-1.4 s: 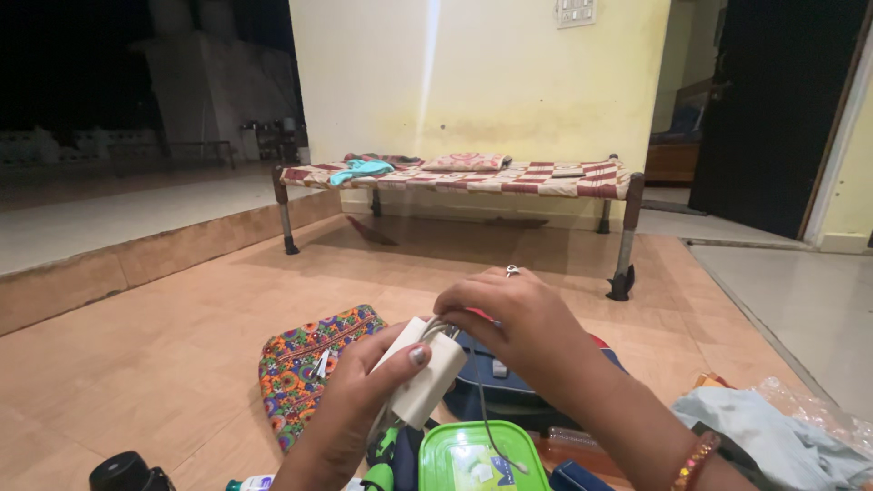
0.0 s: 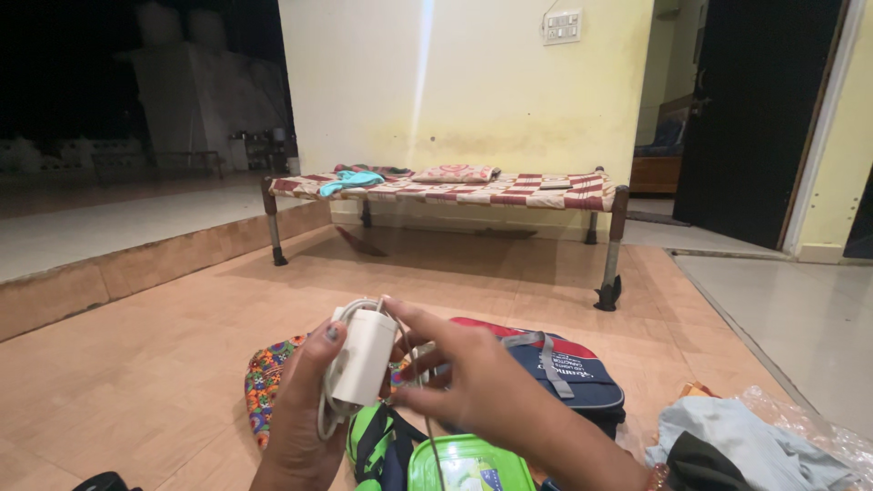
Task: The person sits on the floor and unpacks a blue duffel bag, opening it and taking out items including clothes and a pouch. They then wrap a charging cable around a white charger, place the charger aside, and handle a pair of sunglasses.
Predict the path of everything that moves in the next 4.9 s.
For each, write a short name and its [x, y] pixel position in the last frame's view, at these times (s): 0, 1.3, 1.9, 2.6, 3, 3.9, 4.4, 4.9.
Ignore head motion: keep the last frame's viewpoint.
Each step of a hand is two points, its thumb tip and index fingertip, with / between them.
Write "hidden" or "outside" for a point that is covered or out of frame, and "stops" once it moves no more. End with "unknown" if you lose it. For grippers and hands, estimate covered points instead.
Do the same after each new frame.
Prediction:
white charger with cable: [359, 357] [351, 349] [348, 344] [325, 337] [319, 335] [315, 339] [322, 341] [340, 345]
left hand: [330, 325]/[374, 312] [318, 324]/[354, 322] [326, 323]/[343, 315] [289, 321]/[314, 310] [286, 320]/[308, 313] [304, 321]/[297, 318] [337, 322]/[304, 311] [378, 333]/[322, 311]
right hand: [403, 395]/[385, 300] [371, 415]/[380, 334] [373, 435]/[368, 335] [374, 442]/[364, 361] [379, 433]/[368, 359] [381, 436]/[362, 389] [368, 452]/[361, 402] [376, 452]/[369, 406]

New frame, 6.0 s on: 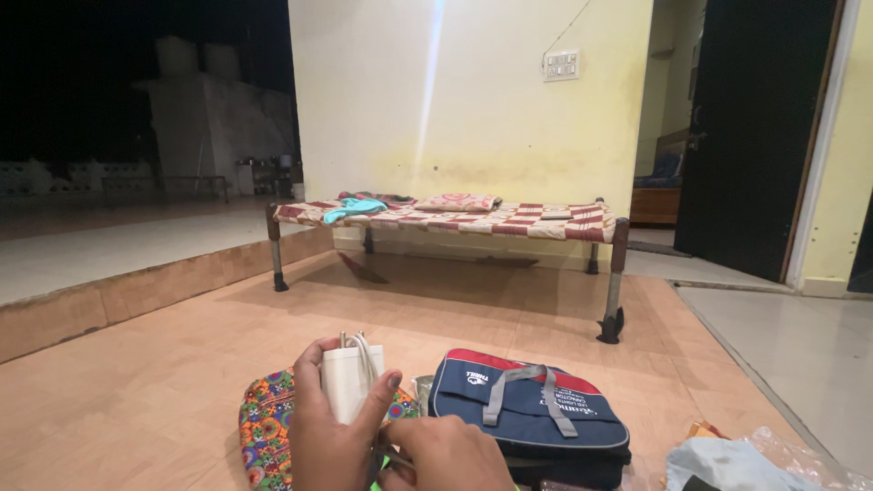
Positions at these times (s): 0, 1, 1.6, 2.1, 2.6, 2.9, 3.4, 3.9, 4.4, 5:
white charger with cable: [352, 381] [398, 389] [404, 403] [415, 421] [424, 429] [414, 421] [387, 406] [378, 401] stops
left hand: [392, 372]/[334, 342] [421, 392]/[393, 347] [420, 402]/[431, 378] [402, 384]/[428, 376] [411, 395]/[435, 389] [402, 388]/[425, 376] [364, 373]/[397, 369] [348, 365]/[386, 366] stops
right hand: [400, 475]/[385, 445] [422, 447]/[443, 417] [431, 424]/[439, 400] [425, 399]/[427, 378] [426, 397]/[426, 377] [446, 369]/[432, 348] [441, 390]/[420, 343] [423, 414]/[414, 346] [400, 478]/[417, 352] [398, 479]/[418, 349]

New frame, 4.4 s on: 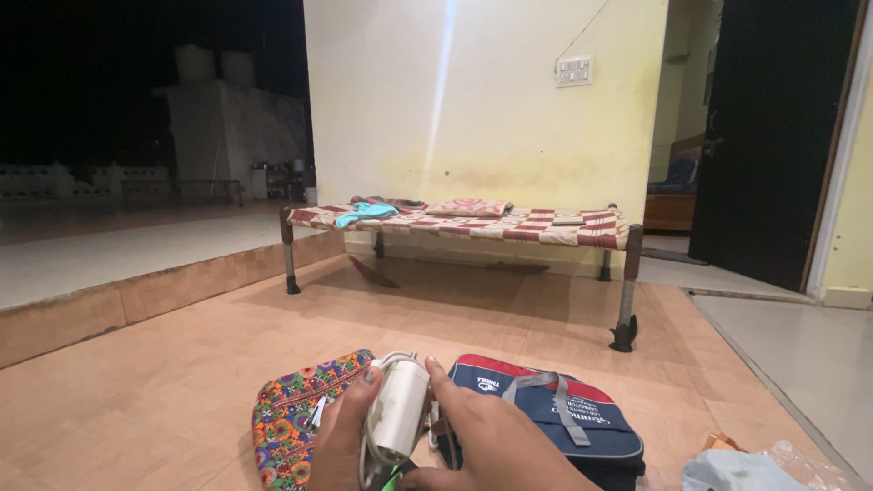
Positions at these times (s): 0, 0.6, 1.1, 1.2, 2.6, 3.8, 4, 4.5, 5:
white charger with cable: [396, 409] [395, 408] [383, 392] [376, 393] [366, 407] [365, 412] [365, 410] stops
left hand: [367, 370]/[403, 376] [369, 373]/[405, 376] [351, 365]/[390, 358] [341, 367]/[381, 357] [325, 375]/[378, 365] [323, 375]/[378, 369] [321, 375]/[378, 369] [315, 375]/[365, 369] [316, 374]/[367, 362]
right hand: [416, 484]/[433, 359] [414, 486]/[434, 355] [402, 453]/[408, 362] [407, 442]/[401, 361] [427, 385]/[428, 364] [405, 410]/[416, 387] [404, 408]/[415, 385] [395, 419]/[407, 406] [412, 395]/[401, 392]

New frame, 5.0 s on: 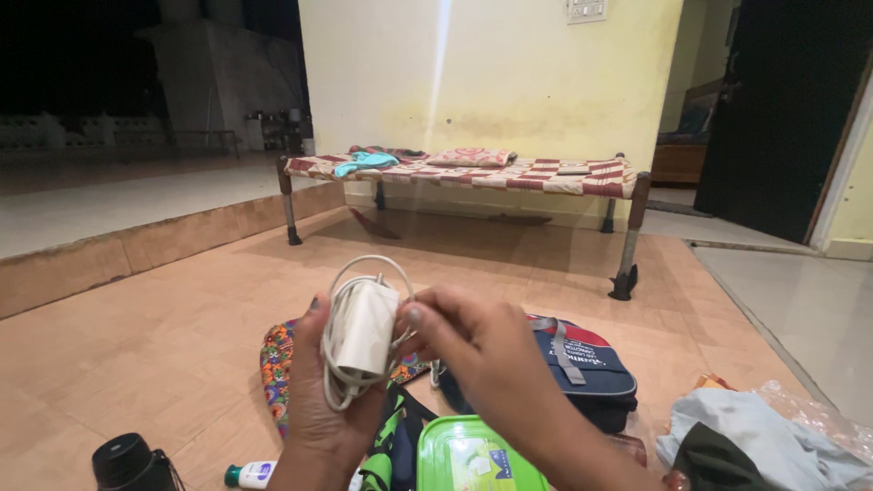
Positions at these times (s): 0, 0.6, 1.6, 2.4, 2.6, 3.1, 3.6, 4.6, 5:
white charger with cable: [363, 330] [378, 334] [383, 346] [387, 315] [387, 311] [392, 318] [376, 322] [383, 333] [409, 287]
left hand: [314, 300]/[366, 291] [330, 299]/[374, 293] [336, 306]/[381, 300] [343, 289]/[377, 281] [341, 283]/[374, 278] [346, 290]/[380, 284] [330, 295]/[360, 285] [339, 303]/[376, 294] [370, 257]/[400, 249]
right hand: [413, 319]/[401, 318] [429, 314]/[432, 249] [425, 331]/[407, 269] [424, 335]/[415, 306] [416, 340]/[407, 321] [433, 305]/[424, 301] [427, 319]/[428, 309] [425, 337]/[422, 316] [449, 288]/[447, 271]

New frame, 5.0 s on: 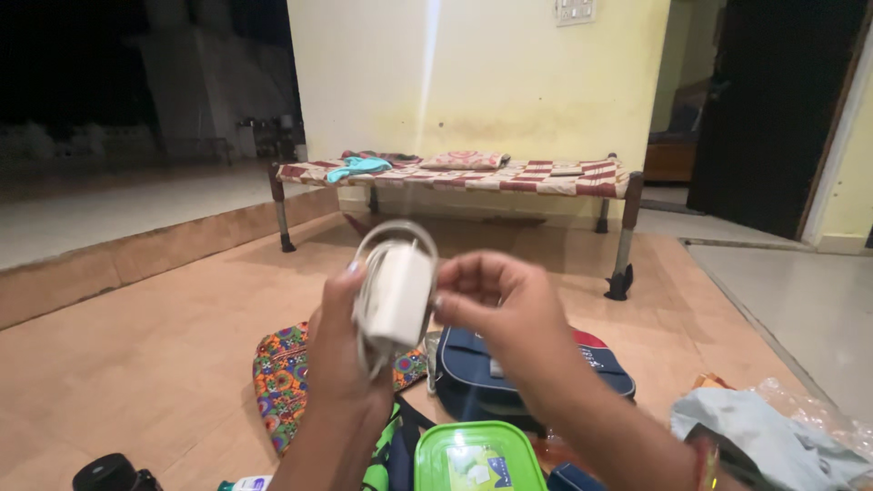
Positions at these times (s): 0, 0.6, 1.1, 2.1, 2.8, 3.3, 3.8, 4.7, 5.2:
white charger with cable: [397, 295] [514, 234] [580, 344] [613, 432] [606, 402] [646, 360] [701, 443] [646, 445] [662, 449]
blue and red duffel bag: [511, 379] [511, 379] [511, 379] [545, 372] [510, 315] [503, 314] [509, 422] [505, 450] [501, 450]
left hand: [354, 264]/[388, 254] [517, 208]/[500, 203] [545, 306]/[548, 321] [526, 408]/[527, 398] [453, 240]/[458, 234] [437, 236]/[447, 225] outside/[480, 479] [511, 442]/[531, 423] [522, 476]/[534, 467]
right hand: [440, 294]/[438, 276] [524, 236]/[500, 239] [586, 350]/[582, 349] [614, 433]/[616, 429] [613, 410]/[613, 396] [649, 369]/[645, 360] [691, 442]/[687, 442] [655, 446]/[645, 456] [669, 447]/[659, 454]

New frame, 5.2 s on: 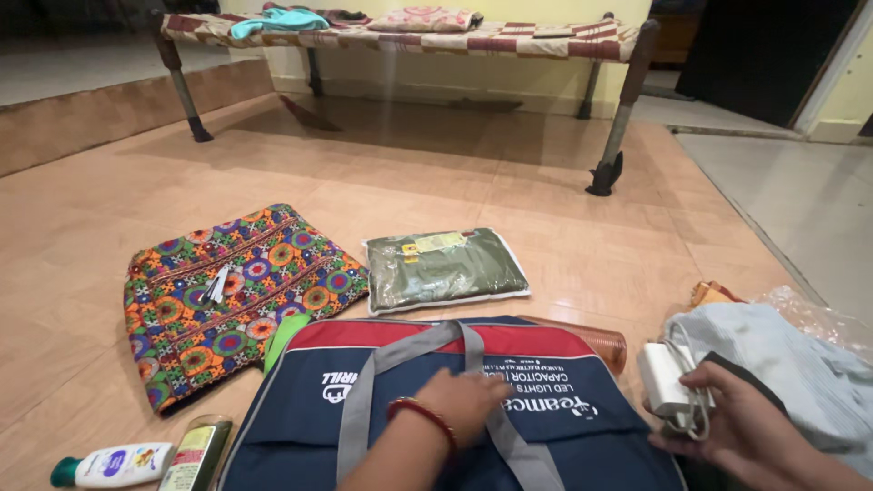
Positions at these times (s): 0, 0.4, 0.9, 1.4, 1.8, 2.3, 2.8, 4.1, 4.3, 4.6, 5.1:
white charger with cable: [674, 379] [648, 397] [642, 381] [615, 375] [582, 406] [542, 444] hidden hidden hidden [571, 421] [539, 376]
blue and red duffel bag: [450, 409] [443, 408] [442, 405] [445, 386] [470, 373] [471, 384] [496, 411] [489, 458] [486, 457] [484, 454] [456, 428]
left hand: [483, 415]/[500, 402] [503, 443]/[499, 443] [554, 478]/[527, 445] [491, 355]/[489, 361] [491, 302]/[489, 310] [447, 318]/[447, 325] [484, 341]/[494, 344] [491, 346]/[490, 350] [485, 354]/[487, 356] [453, 366]/[452, 367] [427, 311]/[428, 310]
right hand: [687, 378]/[667, 383] [662, 394]/[646, 391] [665, 380]/[631, 367] [631, 387]/[612, 346] [552, 475]/[530, 430] [560, 461]/[535, 419] [568, 373]/[573, 366] [601, 435]/[584, 397] [600, 450]/[587, 430] [597, 479]/[569, 447] [576, 448]/[539, 405]

